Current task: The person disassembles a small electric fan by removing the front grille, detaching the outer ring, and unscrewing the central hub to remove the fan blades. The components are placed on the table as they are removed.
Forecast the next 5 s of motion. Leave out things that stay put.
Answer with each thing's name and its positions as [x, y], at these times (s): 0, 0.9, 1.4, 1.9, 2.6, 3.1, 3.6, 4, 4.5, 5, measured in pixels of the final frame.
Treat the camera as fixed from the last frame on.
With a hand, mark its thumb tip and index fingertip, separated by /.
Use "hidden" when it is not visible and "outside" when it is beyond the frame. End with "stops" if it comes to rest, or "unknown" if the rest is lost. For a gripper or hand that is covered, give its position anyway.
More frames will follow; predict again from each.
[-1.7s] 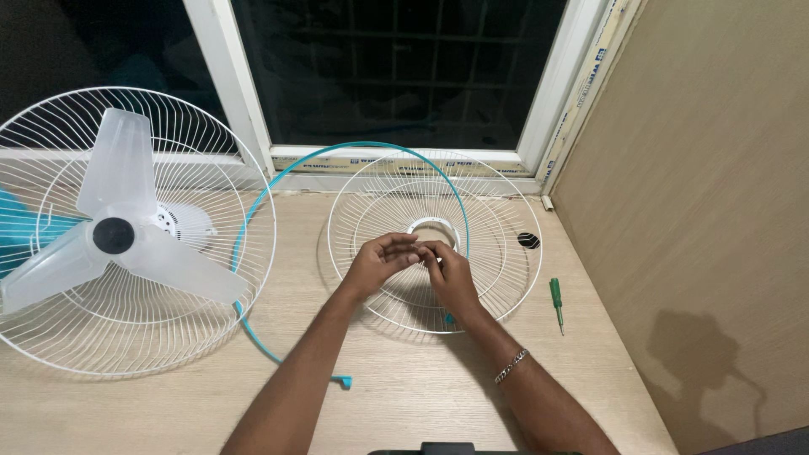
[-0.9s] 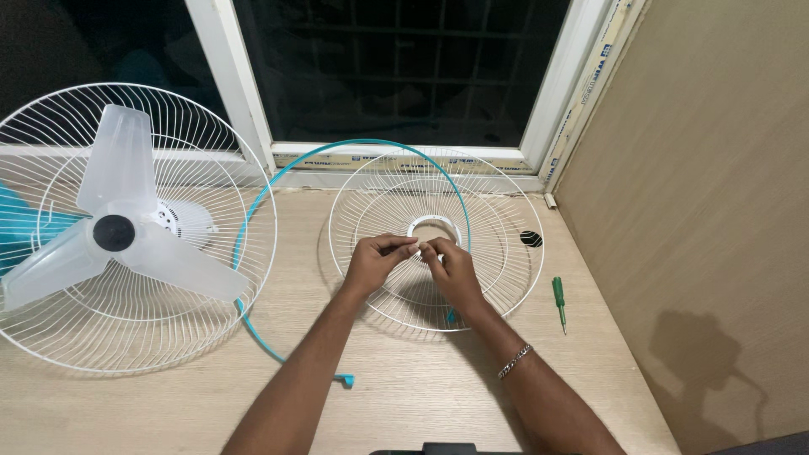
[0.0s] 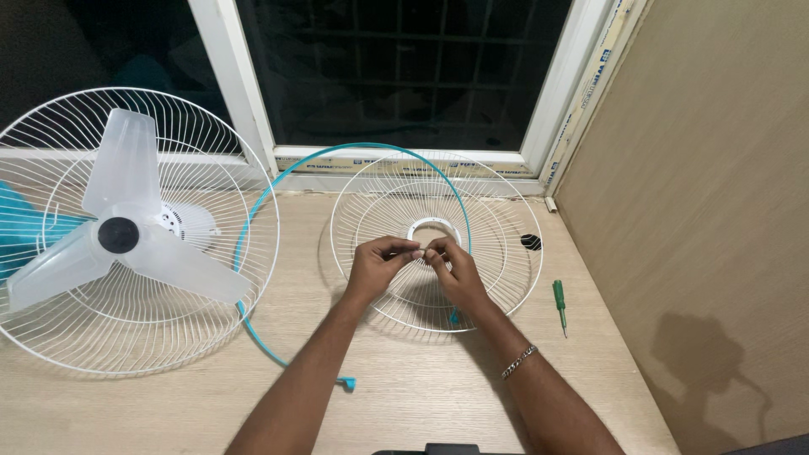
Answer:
small metal screw with nut: [423, 252] [425, 255] [423, 253] [424, 255] [427, 255] [427, 258] [428, 256] [548, 212] hidden hidden
left hand: [416, 256]/[418, 246] [418, 258]/[418, 250] [418, 258]/[418, 251] [420, 259]/[421, 252] [422, 260]/[421, 254] [425, 263]/[422, 239] [425, 263]/[424, 239] [447, 287]/[447, 267] [463, 294]/[466, 275] [471, 290]/[465, 267]
right hand: [429, 252]/[427, 253] [432, 251]/[428, 256] [430, 254]/[429, 255] [433, 252]/[429, 257] [435, 251]/[433, 256] [434, 252]/[430, 260] [435, 251]/[432, 269] [549, 217]/[546, 212] [565, 260]/[567, 255] [564, 273]/[569, 270]

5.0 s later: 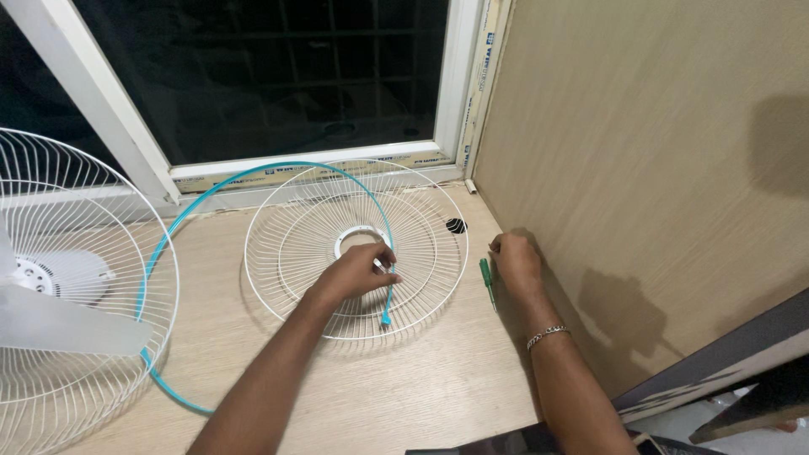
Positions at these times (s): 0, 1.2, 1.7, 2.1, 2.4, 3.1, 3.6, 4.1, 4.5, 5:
teal plastic rim ring: [265, 281] [292, 271] [344, 247] [344, 235] [341, 235] [302, 266] [288, 268] [306, 115] [276, 59] [145, 113]
white wire front grille: [359, 249] [359, 249] [359, 249] [359, 249] [359, 249] [333, 249] [326, 256] [388, 136] [389, 53] [283, 125]
teal fan body with rear grille: [23, 277] [23, 277] [23, 277] [23, 277] [23, 277] [23, 277] outside outside [195, 232] [250, 243]
black hub cap nut: outside outside outside outside outside outside outside [29, 285] [254, 227] [297, 229]
translucent three-blade propeller: [13, 300] [13, 300] [13, 300] [13, 300] [13, 300] [13, 300] outside [42, 281] [258, 228] [329, 233]
left hand: [400, 285]/[392, 263] [217, 291]/[171, 282] [233, 282]/[222, 272] [255, 264]/[245, 244] [323, 300]/[299, 270] [228, 280]/[178, 248] [193, 310]/[170, 271] [233, 285]/[224, 257] [398, 271]/[399, 230] [339, 273]/[348, 248]
right hand: [490, 251]/[494, 246] [430, 223]/[425, 212] [467, 217]/[456, 216] [442, 230]/[449, 227] [422, 262]/[427, 262] [384, 331]/[387, 316] [388, 321]/[393, 306] [469, 243]/[497, 223] [463, 198]/[499, 175] [372, 222]/[392, 205]

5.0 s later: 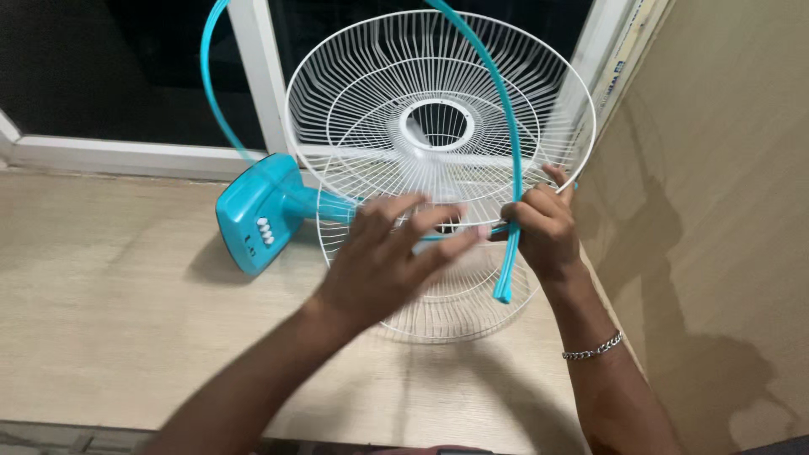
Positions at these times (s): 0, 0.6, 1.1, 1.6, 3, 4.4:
teal plastic rim ring: [360, 95] [215, 162] [44, 178] [44, 265] [78, 273] [116, 255]
white wire front grille: [437, 124] [289, 155] [97, 176] [130, 251] [151, 238] [151, 238]
teal fan body with rear grille: [373, 215] [373, 215] [373, 215] [373, 215] [373, 215] [392, 219]
black hub cap nut: [412, 217] [448, 229] stops
left hand: [453, 259]/[472, 236] [302, 241]/[310, 233] [148, 240]/[159, 232] [174, 285]/[185, 278] outside [334, 201]/[317, 178]
right hand: [484, 226]/[508, 214] [355, 235]/[358, 219] [296, 232]/[289, 178] [294, 248]/[300, 220] [315, 244]/[327, 230] [523, 221]/[543, 210]

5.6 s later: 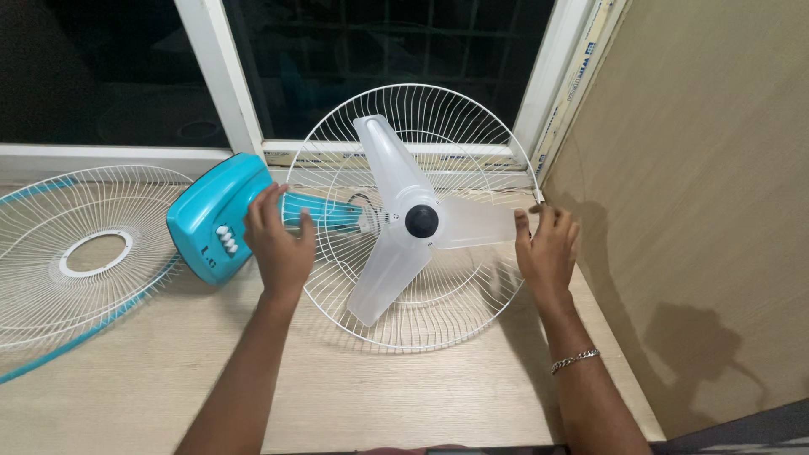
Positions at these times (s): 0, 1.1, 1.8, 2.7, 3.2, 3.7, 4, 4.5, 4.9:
left hand: [309, 213]/[292, 187] [445, 235]/[406, 230] [439, 235]/[414, 216] [397, 235]/[384, 210] [395, 239]/[379, 223] [393, 240]/[379, 230] stops
right hand: [517, 214]/[535, 209] [439, 241]/[485, 200] [465, 261]/[480, 195] [424, 242]/[411, 229] [415, 247]/[425, 214] [415, 251]/[422, 214] [418, 239]/[435, 217] [419, 244]/[433, 213] [419, 246]/[438, 215]

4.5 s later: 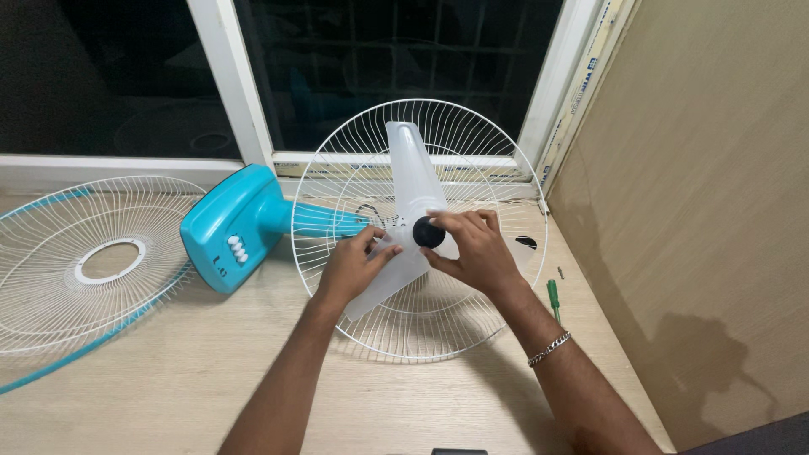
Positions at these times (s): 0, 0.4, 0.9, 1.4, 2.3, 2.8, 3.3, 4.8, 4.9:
black hub cap nut: [427, 231] [428, 232] [416, 353] [416, 353] [457, 420] [444, 275] [400, 221] [115, 298] [113, 297]
left hand: [400, 249]/[386, 239] [399, 249]/[385, 239] [401, 254]/[389, 233] [405, 258]/[400, 246] [404, 257]/[399, 248] [435, 272]/[429, 242] [394, 228]/[399, 209] [109, 290]/[89, 279] [114, 272]/[97, 261]
right hand: [425, 252]/[439, 222] [425, 254]/[444, 224] [421, 264]/[430, 239] [409, 402]/[394, 366] [414, 441]/[429, 414] [432, 246]/[453, 260] [401, 205]/[416, 205] [316, 226]/[337, 211] [334, 215]/[354, 199]

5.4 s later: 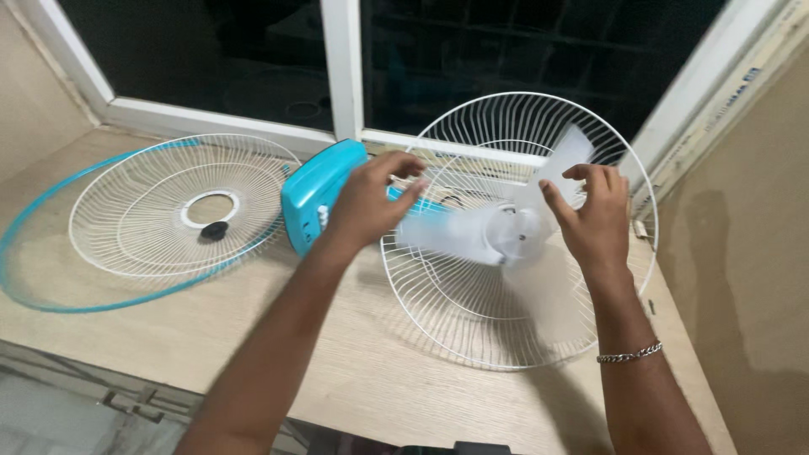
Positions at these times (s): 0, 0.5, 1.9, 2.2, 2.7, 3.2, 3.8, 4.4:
translucent three-blade propeller: [516, 235] [519, 230] [498, 183] [420, 137] [315, 145] [219, 144] [173, 203] [187, 204]
left hand: [424, 189]/[422, 170] [518, 235]/[497, 186] [485, 188]/[482, 178] [406, 155]/[405, 147] [216, 168]/[256, 158] [119, 230]/[120, 218] [163, 240]/[131, 233] [356, 207]/[336, 180]
right hand: [540, 188]/[569, 178] [533, 235]/[558, 226] [535, 202]/[580, 179] [451, 216]/[486, 188] [402, 213]/[395, 210] [365, 204]/[377, 188] [409, 198]/[418, 200] [492, 193]/[499, 191]

